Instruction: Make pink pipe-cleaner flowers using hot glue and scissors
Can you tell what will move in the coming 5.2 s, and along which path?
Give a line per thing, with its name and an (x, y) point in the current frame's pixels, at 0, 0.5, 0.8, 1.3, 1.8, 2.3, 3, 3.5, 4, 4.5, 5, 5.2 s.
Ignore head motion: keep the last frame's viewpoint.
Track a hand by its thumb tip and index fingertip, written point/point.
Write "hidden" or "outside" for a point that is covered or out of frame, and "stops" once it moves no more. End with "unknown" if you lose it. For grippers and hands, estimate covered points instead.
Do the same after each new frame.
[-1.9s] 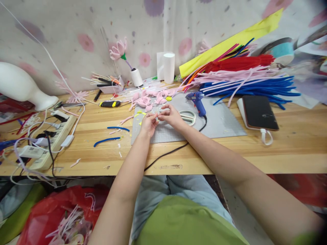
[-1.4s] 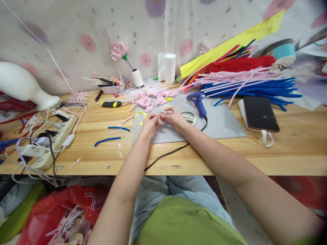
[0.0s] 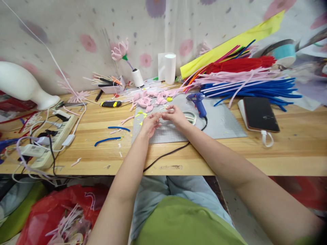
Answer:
blue hot glue gun: (198, 102) (198, 102) (198, 102) (198, 102) (198, 93) (178, 113) (177, 113) (177, 112) (185, 106) (193, 101) (199, 98) (199, 98)
small yellow-tipped stamen: (160, 116) (161, 114) (160, 114) (154, 114) (157, 115) (157, 115) (157, 116) (158, 115) (157, 115) (156, 115) (154, 114) (152, 113)
left hand: (163, 113)/(159, 115) (162, 113)/(160, 112) (161, 113)/(160, 112) (156, 112)/(154, 114) (159, 115)/(158, 116) (158, 115)/(157, 116) (158, 115)/(157, 116) (159, 115)/(158, 117) (160, 115)/(158, 116) (158, 114)/(156, 116) (156, 114)/(153, 115) (154, 114)/(152, 115)
right hand: (161, 115)/(168, 109) (161, 113)/(169, 111) (160, 114)/(168, 111) (192, 111)/(202, 110) (189, 104)/(189, 105) (173, 119)/(175, 118) (172, 119)/(172, 117) (172, 119)/(172, 117) (177, 112)/(180, 115) (184, 106)/(186, 110) (193, 103)/(195, 104) (193, 103)/(195, 104)

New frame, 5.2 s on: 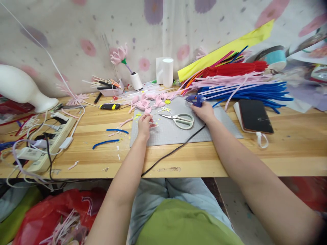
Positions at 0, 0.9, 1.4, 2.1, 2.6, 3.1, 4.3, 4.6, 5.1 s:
small yellow-tipped stamen: (151, 116) (150, 113) (151, 116) (155, 117) (152, 117) (135, 114) (133, 110) (134, 109) (155, 111)
left hand: (153, 116)/(150, 117) (152, 112)/(150, 115) (154, 114)/(150, 116) (159, 120)/(155, 117) (160, 121)/(158, 117) (138, 116)/(135, 113) (133, 114)/(131, 110) (135, 108)/(133, 112) (160, 118)/(151, 113)
right hand: (191, 106)/(193, 107) (191, 107)/(192, 107) (191, 107)/(192, 107) (194, 112)/(203, 106) (156, 116)/(161, 120) (158, 116)/(160, 119) (146, 112)/(158, 120) (152, 104)/(163, 114) (153, 108)/(161, 115)

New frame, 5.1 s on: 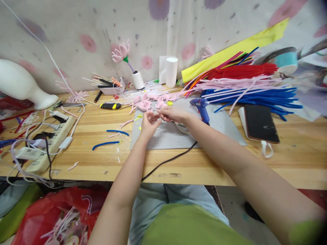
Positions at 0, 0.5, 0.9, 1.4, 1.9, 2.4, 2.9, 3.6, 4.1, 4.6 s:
white-handled scissors: (181, 127) (181, 127) (181, 127) (181, 127) (181, 127) (181, 127) (181, 124) (173, 122) (178, 114) (178, 120)
small yellow-tipped stamen: (156, 114) (159, 116) (153, 117) hidden hidden hidden hidden (148, 117) (145, 116) (154, 114)
left hand: (162, 120)/(152, 115) (164, 122)/(152, 114) (157, 118)/(147, 112) (150, 120)/(155, 106) (146, 119)/(146, 106) (146, 116)/(140, 110) (159, 123)/(161, 114) (149, 115)/(140, 111) (147, 115)/(138, 111) (153, 113)/(146, 111)
right hand: (155, 110)/(163, 118) (158, 109)/(164, 116) (161, 106)/(165, 114) (180, 115)/(181, 119) (184, 115)/(179, 114) (179, 118)/(181, 118) (179, 125)/(181, 120) (168, 127)/(172, 120) (173, 120)/(179, 115) (174, 125)/(178, 120)

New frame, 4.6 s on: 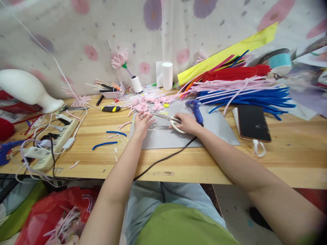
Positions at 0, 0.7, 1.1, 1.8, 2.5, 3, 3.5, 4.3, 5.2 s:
white-handled scissors: (171, 120) (177, 124) (173, 126) (184, 125) (184, 125) (184, 125) (184, 125) (184, 125) (174, 125)
small yellow-tipped stamen: (151, 116) (144, 120) (145, 120) (151, 122) (151, 122) (156, 122) (158, 121) (157, 121) (148, 118)
left hand: (150, 115)/(144, 113) (145, 119)/(139, 118) (147, 119)/(141, 118) (153, 122)/(147, 120) (154, 120)/(147, 118) (158, 121)/(151, 119) (159, 120)/(158, 121) (159, 121)/(158, 123) (150, 118)/(149, 120)
right hand: (170, 126)/(174, 122) (177, 127)/(180, 123) (174, 126)/(174, 122) (157, 126)/(151, 122) (160, 115)/(166, 109) (156, 120)/(160, 113) (157, 119)/(162, 113) (157, 119)/(162, 113) (181, 128)/(180, 124)

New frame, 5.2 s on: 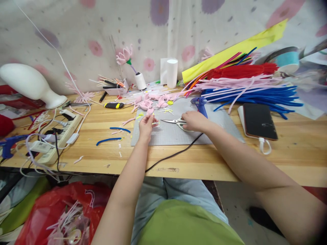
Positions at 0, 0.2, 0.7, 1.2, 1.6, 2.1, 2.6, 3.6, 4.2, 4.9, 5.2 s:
white-handled scissors: (178, 122) (180, 116) (163, 119) (163, 119) (154, 118) (166, 112) (163, 120) (154, 119) (168, 112) (166, 120) (166, 120)
small yellow-tipped stamen: (152, 114) (151, 114) (144, 113) (146, 115) (137, 115) (143, 115) (148, 116) (139, 116) (141, 115) (148, 116) (146, 116)
left hand: (154, 114)/(153, 117) (152, 113)/(151, 116) (145, 111)/(145, 114) (146, 113)/(145, 115) (136, 112)/(136, 115) (144, 113)/(143, 115) (151, 116)/(149, 118) (141, 116)/(140, 117) (143, 114)/(141, 115) (150, 116)/(148, 117) (149, 116)/(147, 118)
right hand: (185, 125)/(183, 122) (184, 121)/(183, 118) (160, 125)/(168, 120) (160, 125)/(168, 121) (150, 123)/(159, 117) (161, 117)/(170, 115) (162, 125)/(166, 118) (153, 122)/(157, 115) (164, 115)/(171, 112) (164, 125)/(168, 120) (164, 125)/(168, 120)

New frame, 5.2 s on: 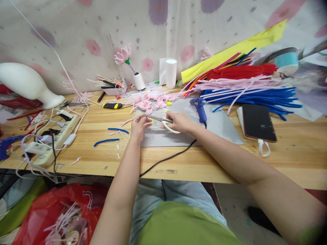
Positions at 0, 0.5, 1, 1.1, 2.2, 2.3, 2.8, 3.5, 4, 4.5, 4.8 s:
white-handled scissors: (164, 121) (170, 119) (181, 115) (180, 115) (178, 115) (178, 115) (178, 114) (170, 105) (167, 103) (170, 104) (174, 107)
small yellow-tipped stamen: (145, 117) (147, 116) (164, 112) (164, 111) hidden hidden hidden hidden hidden hidden hidden
left hand: (147, 116)/(145, 118) (148, 115)/(146, 117) (163, 114)/(164, 114) (164, 114)/(165, 113) (164, 114)/(164, 105) (165, 111)/(165, 107) (164, 115)/(162, 106) (165, 111)/(156, 107) (151, 112)/(147, 108) (150, 117)/(146, 111) (149, 115)/(150, 114)
right hand: (162, 126)/(166, 121) (167, 122)/(174, 119) (176, 117)/(185, 117) (175, 117)/(185, 117) (175, 118)/(183, 117) (175, 118)/(182, 117) (175, 118)/(183, 117) (161, 114)/(172, 108) (167, 111)/(172, 106) (166, 109)/(174, 106) (171, 112)/(178, 109)

